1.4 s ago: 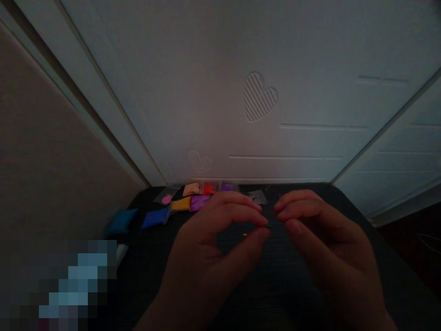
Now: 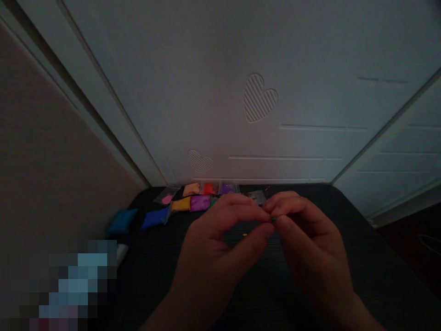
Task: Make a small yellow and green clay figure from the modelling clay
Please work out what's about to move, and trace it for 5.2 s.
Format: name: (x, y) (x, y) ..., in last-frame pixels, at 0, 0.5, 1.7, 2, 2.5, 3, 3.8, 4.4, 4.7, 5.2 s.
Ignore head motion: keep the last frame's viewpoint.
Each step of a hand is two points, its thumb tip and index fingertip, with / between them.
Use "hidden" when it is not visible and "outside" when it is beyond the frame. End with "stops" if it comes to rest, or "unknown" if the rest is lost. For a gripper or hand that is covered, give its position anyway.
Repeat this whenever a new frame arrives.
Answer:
small yellow clay piece: (245, 235) (245, 235) (245, 235) (245, 235) (245, 235) (245, 235) (273, 250) (297, 261) hidden hidden
left hand: (265, 228)/(272, 222) (260, 227)/(268, 225) (254, 218)/(257, 208) (245, 226)/(247, 224) (245, 238)/(246, 230) (244, 236)/(245, 231) (246, 236)/(247, 232) (250, 233)/(252, 230) (265, 214)/(266, 206) (271, 223)/(269, 218)
right hand: (279, 220)/(277, 220) (285, 220)/(279, 214) (292, 208)/(290, 206) (275, 214)/(274, 214) (271, 225)/(268, 226) (271, 226)/(268, 227) (271, 226)/(268, 227) (273, 225)/(270, 227) (313, 217)/(312, 215) (308, 226)/(311, 224)

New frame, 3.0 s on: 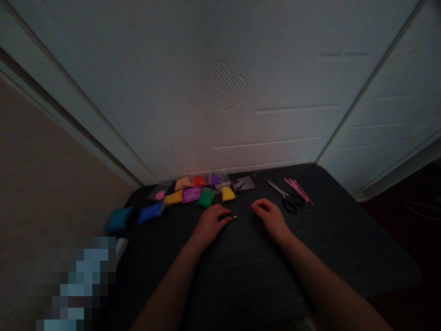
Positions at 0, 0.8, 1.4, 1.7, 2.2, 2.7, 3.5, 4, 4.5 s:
small yellow clay piece: (235, 217) (235, 217) (236, 212) (236, 185) (236, 194) (236, 198) (234, 204) (240, 225) (242, 228)
small green clay piece: hidden hidden hidden hidden hidden (238, 189) (244, 188) (224, 206) (227, 211)
left hand: (232, 218)/(234, 214) (234, 218)/(236, 215) (235, 214)/(238, 212) (233, 191)/(234, 184) (227, 193)/(231, 191) (226, 198)/(232, 193) (221, 207)/(225, 200) (225, 231)/(225, 216) (228, 229)/(230, 223)
right hand: (254, 206)/(253, 207) (254, 206)/(252, 208) (254, 204)/(252, 206) (264, 185)/(262, 182) (248, 188)/(245, 184) (243, 191)/(239, 186) (244, 190)/(243, 186) (233, 205)/(227, 199) (234, 216)/(225, 205)

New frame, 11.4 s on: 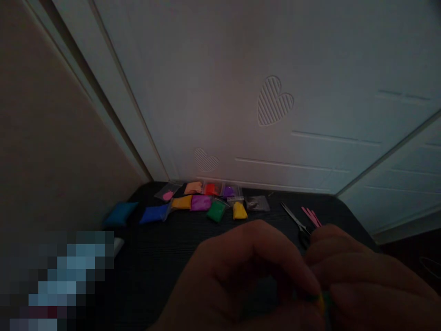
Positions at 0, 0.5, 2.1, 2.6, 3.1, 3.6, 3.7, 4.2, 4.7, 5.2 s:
small yellow clay piece: hidden (319, 305) (306, 262) (306, 257) (307, 257) (306, 257) (305, 256) (306, 257) (307, 260) (308, 262)

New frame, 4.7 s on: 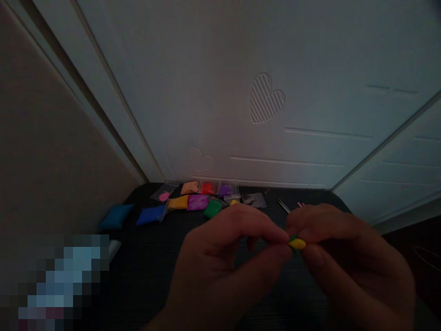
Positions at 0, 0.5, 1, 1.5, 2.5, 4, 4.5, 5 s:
small yellow clay piece: (298, 245) (299, 246) (301, 249) (302, 252) (307, 252) (301, 257) (301, 263) (304, 266)
small green clay piece: (293, 240) (294, 245) (296, 245) (298, 248) (300, 248) (299, 262) stops
left hand: (286, 246)/(289, 244) (284, 252)/(293, 255) (286, 254)/(299, 256) (291, 254)/(301, 255) (285, 255)/(299, 250) (282, 264)/(293, 257) (282, 259)/(294, 265) (279, 254)/(290, 263)
right hand: (304, 247)/(306, 240) (302, 249)/(305, 245) (306, 255)/(306, 248) (310, 255)/(311, 251) (313, 262)/(315, 253) (301, 276)/(297, 258) (300, 269)/(292, 250) (296, 270)/(289, 259)

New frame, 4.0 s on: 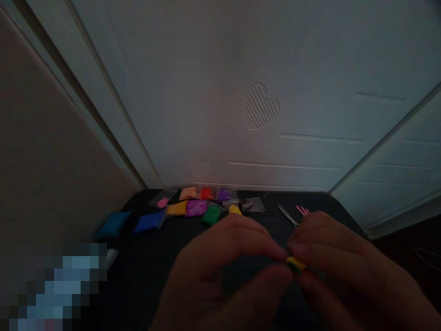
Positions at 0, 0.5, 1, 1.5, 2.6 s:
small yellow clay piece: (296, 263) (296, 269) (299, 272) (290, 259) (294, 248)
small green clay piece: (294, 268) (292, 272) (292, 269) (285, 258) (289, 245)
left hand: (277, 270)/(288, 263) (278, 265)/(289, 270) (275, 260)/(285, 268) (276, 248)/(278, 253) (276, 256)/(287, 250)
right hand: (297, 281)/(291, 263) (296, 274)/(287, 256) (293, 275)/(285, 265) (289, 271)/(281, 249) (294, 257)/(294, 243)

